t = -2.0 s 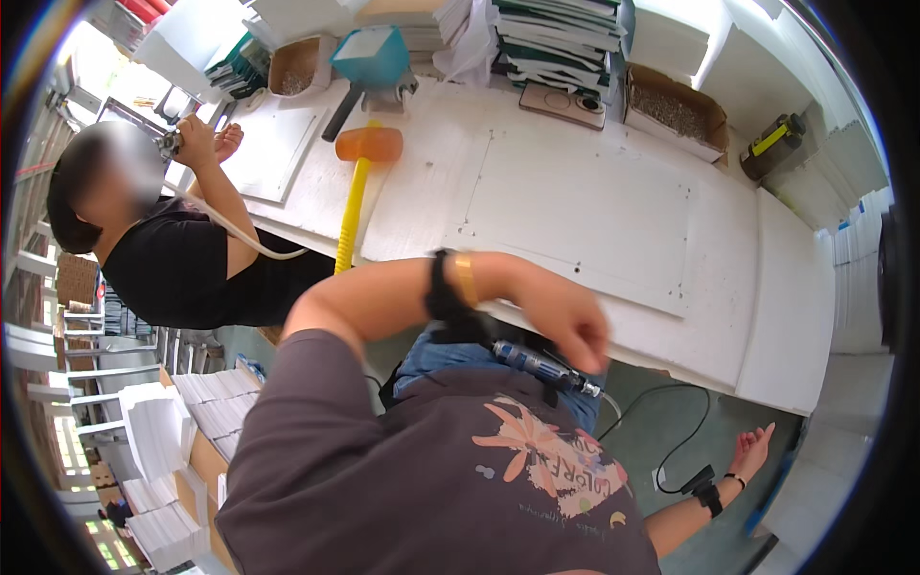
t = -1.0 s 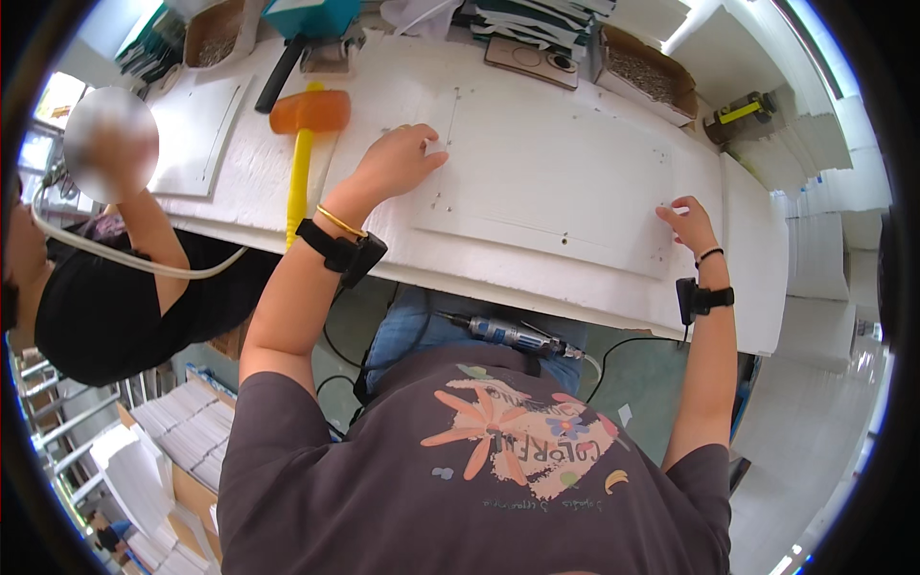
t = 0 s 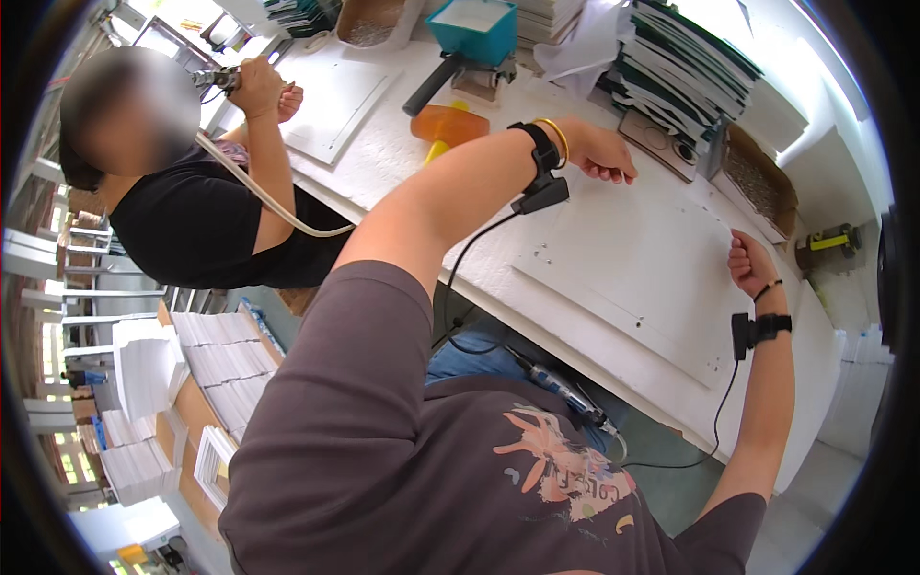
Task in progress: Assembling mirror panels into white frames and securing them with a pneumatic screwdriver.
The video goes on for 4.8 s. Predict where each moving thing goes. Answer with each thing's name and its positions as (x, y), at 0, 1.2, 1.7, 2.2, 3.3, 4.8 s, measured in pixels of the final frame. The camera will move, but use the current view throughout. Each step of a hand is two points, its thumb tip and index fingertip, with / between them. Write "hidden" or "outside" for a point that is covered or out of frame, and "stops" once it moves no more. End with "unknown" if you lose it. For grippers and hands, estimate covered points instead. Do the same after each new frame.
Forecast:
left hand: (637, 179)/(624, 185) (575, 245)/(573, 212) (571, 247)/(570, 212) (569, 250)/(568, 221) (568, 246)/(568, 228) (143, 187)/(113, 186)
right hand: (732, 228)/(739, 243) (734, 349)/(735, 346) (725, 356)/(737, 350) (725, 362)/(732, 355) (730, 360)/(736, 353) (725, 354)/(730, 345)

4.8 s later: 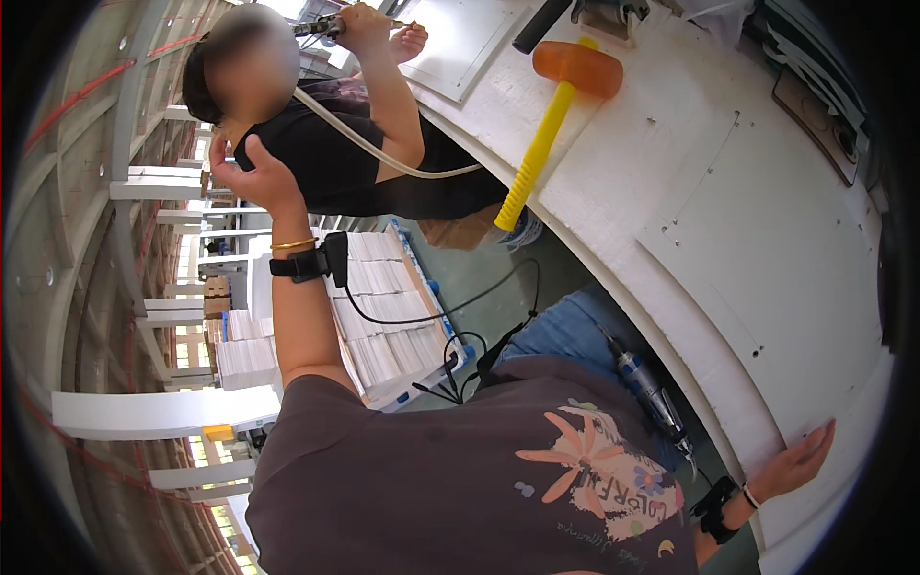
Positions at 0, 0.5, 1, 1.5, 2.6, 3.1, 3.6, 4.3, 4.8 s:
left hand: (250, 136)/(222, 138) (281, 120)/(273, 117) (288, 113)/(280, 109) (297, 108)/(289, 104) (404, 34)/(361, 12) outside unknown
right hand: (822, 431)/(832, 421) (821, 432)/(831, 424) (822, 427)/(832, 420) (821, 427)/(833, 418) (819, 420)/(833, 415) (817, 429)/(831, 422) (824, 420)/(831, 419) (808, 274)/(829, 277) (755, 153)/(791, 161)

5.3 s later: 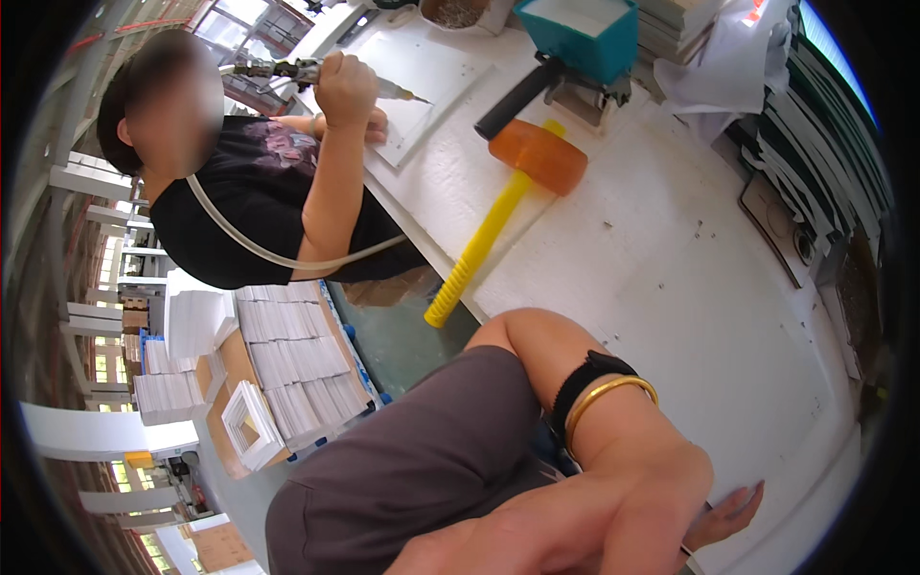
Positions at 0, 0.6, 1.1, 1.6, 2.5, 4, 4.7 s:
white-framed mirror panel: (719, 352) (719, 352) (719, 352) (719, 352) (719, 352) (719, 352) (725, 373)
right hand: (752, 442)/(770, 436) (749, 491)/(764, 486) (751, 487)/(766, 481) (742, 498)/(757, 490) (733, 506)/(760, 492) (742, 497)/(758, 494) (784, 414)/(776, 427)

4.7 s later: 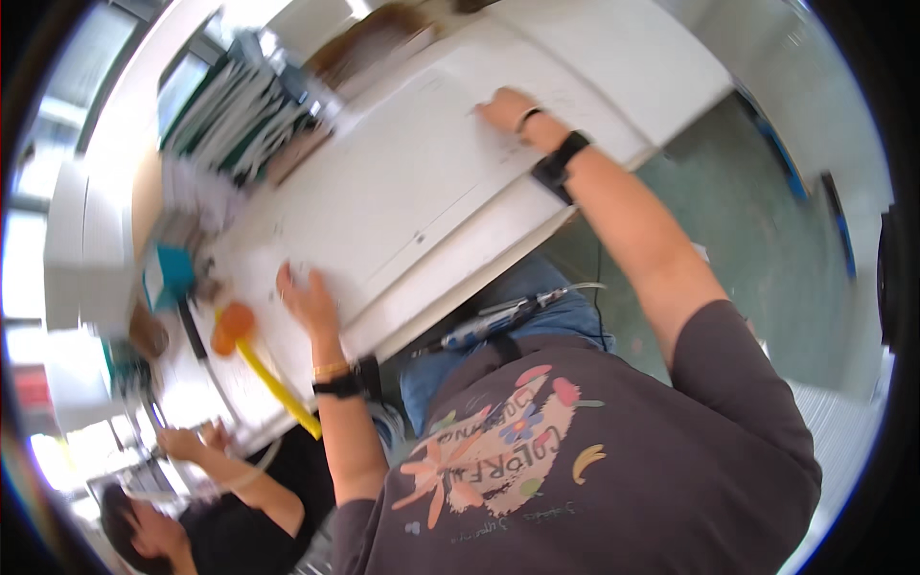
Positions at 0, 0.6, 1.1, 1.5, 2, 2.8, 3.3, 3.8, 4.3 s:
white-framed mirror panel: (410, 187) (395, 154) (424, 112) (400, 169) (427, 245) (652, 77) (752, 112) (672, 55) (646, 44)
left hand: (311, 272)/(284, 263) (257, 253)/(265, 239) (239, 222)/(246, 201) (213, 222)/(221, 200) (260, 316)/(270, 296) (450, 7)/(480, 11) (602, 73)/(570, 76) (605, 84)/(566, 61) (602, 80)/(564, 66)
right hand: (473, 110)/(499, 112) (523, 60)/(519, 80) (537, 44)/(525, 46) (566, 44)/(549, 60) (613, 140)/(584, 147) (771, 214)/(751, 192) (787, 174)/(782, 151) (756, 144)/(747, 123) (725, 117)/(716, 98)

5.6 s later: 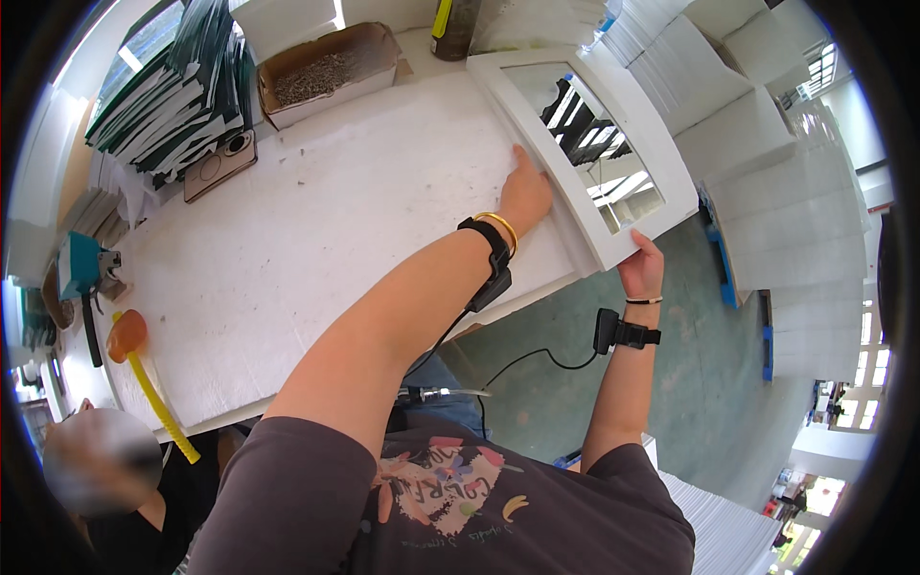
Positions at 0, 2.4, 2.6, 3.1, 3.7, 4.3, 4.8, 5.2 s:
few small screws: hidden hidden hidden (307, 152) (288, 150) (305, 140) (310, 150) (286, 146)
left hand: (539, 175)/(512, 149) (513, 220)/(503, 175) (549, 426)/(577, 393) (357, 191)/(348, 160) (299, 162)/(293, 161) (302, 151)/(296, 149) (291, 156)/(292, 158) (288, 145)/(294, 144)
right hand: (638, 232)/(629, 221) (625, 230)/(623, 257) (626, 231)/(621, 258) (574, 249)/(565, 285) (336, 96)/(355, 134) (319, 140)/(326, 139) (320, 128)/(327, 125) (275, 134)/(288, 134)

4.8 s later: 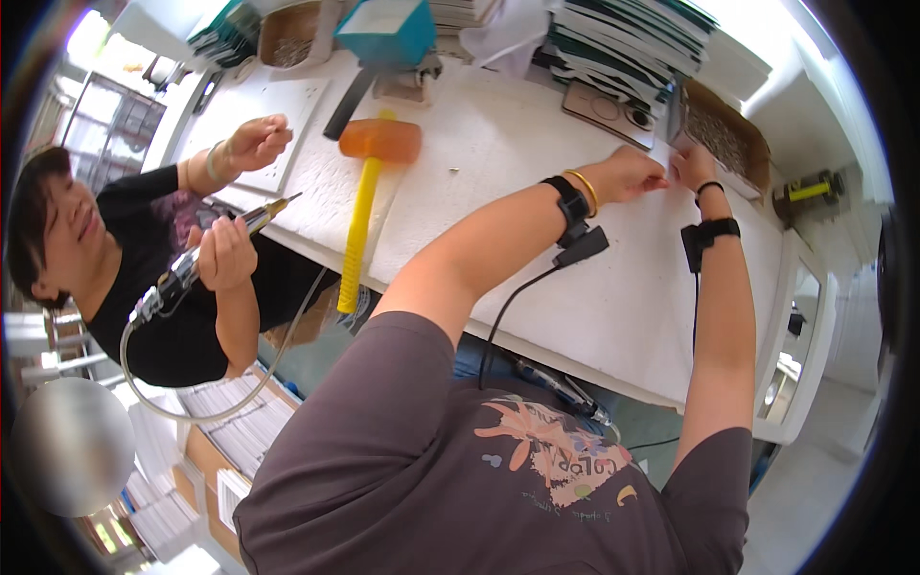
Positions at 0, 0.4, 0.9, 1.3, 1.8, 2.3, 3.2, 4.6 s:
few small screws: (668, 175) (669, 161) (689, 161) (745, 161) hidden hidden hidden hidden
left hand: (664, 171)/(663, 172) (662, 157)/(667, 162) (689, 149)/(698, 153) (713, 110)/(721, 117) (691, 185)/(691, 188) (652, 267)/(666, 247) unknown
right hand: (673, 159)/(675, 160) (671, 146)/(672, 152) (696, 155)/(693, 158) (759, 145)/(750, 142) (845, 163)/(834, 162) unknown

